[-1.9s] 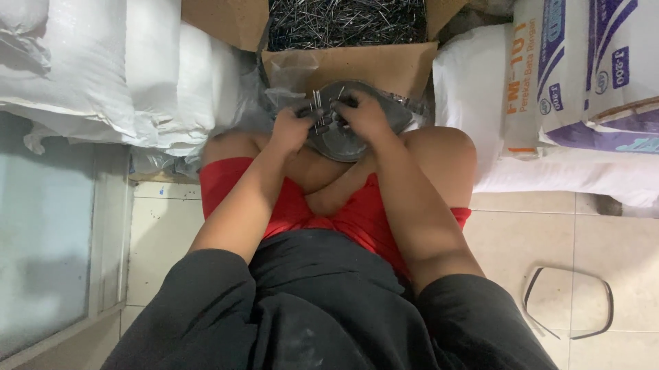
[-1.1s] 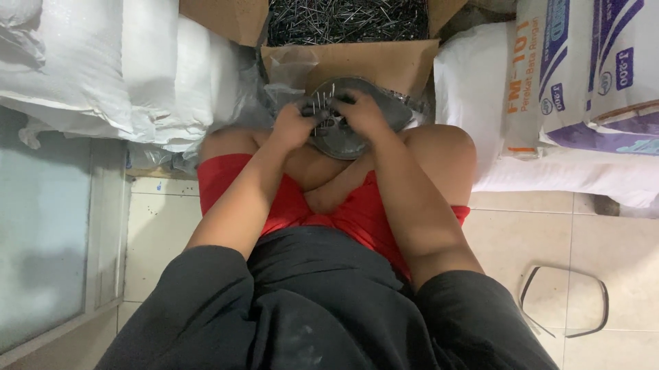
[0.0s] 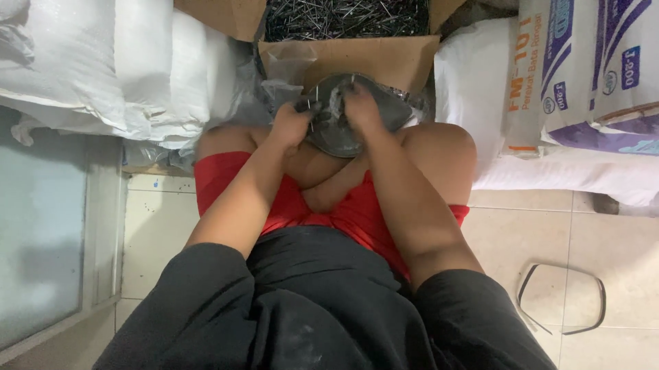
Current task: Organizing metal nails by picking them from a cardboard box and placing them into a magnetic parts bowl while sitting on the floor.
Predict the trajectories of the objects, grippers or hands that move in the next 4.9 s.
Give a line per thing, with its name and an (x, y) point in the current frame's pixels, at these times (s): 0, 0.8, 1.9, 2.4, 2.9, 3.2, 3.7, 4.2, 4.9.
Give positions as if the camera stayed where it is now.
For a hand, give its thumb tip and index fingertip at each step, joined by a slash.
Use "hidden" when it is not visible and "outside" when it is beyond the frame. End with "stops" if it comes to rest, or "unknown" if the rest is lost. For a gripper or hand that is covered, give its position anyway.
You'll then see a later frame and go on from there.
bunch of metal nails: (312, 106) (311, 108) (335, 107) (334, 102) (335, 109) (319, 104) (325, 112) (321, 112) (342, 114)
left hand: (316, 107)/(317, 109) (316, 110)/(317, 119) (335, 115)/(332, 123) (323, 106)/(332, 111) (332, 109)/(330, 121) (322, 103)/(320, 118) (319, 106)/(317, 120) (310, 103)/(307, 114) (333, 111)/(329, 118)
right hand: (350, 91)/(351, 89) (365, 74)/(357, 81) (351, 108)/(355, 104) (344, 89)/(351, 89) (350, 88)/(349, 87) (357, 91)/(359, 83) (333, 117)/(340, 99) (327, 113)/(335, 97) (351, 101)/(358, 97)

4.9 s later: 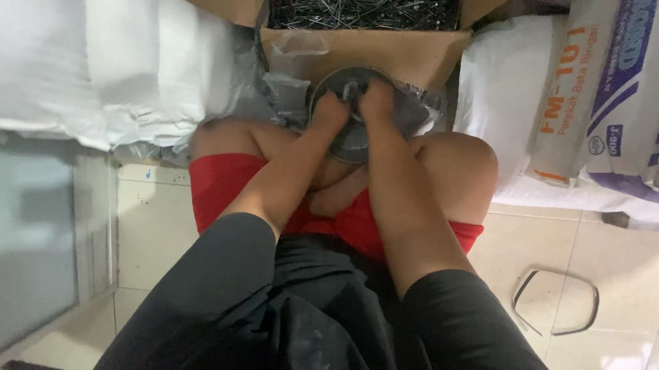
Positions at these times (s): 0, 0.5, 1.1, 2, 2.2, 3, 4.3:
left hand: (342, 99)/(337, 106) (339, 98)/(335, 104) (335, 92)/(331, 94) (335, 106)/(329, 105) (327, 106)/(323, 105) (302, 118)/(293, 102) (300, 132)/(290, 125)
right hand: (362, 90)/(369, 86) (370, 102)/(375, 102) (373, 93)/(381, 87) (367, 101)/(377, 97) (372, 101)/(382, 96) (432, 15)/(429, 5) (356, 44)/(355, 27)

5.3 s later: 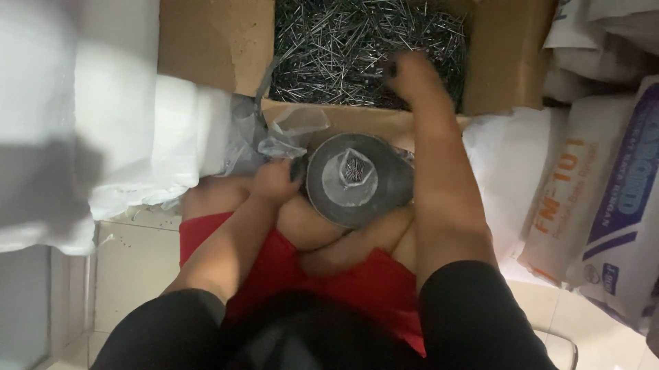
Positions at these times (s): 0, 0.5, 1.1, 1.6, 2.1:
bunch of metal nails: (394, 68) (417, 58) (343, 82) (334, 98) (343, 118)
left hand: (299, 175)/(289, 166) (305, 169)/(298, 150) (340, 95)/(344, 80) (322, 95)/(321, 99) (341, 118)/(350, 114)
right hand: (392, 83)/(392, 73) (418, 53)/(417, 45) (349, 87)/(354, 76) (354, 120)/(350, 103) (355, 151)/(335, 95)

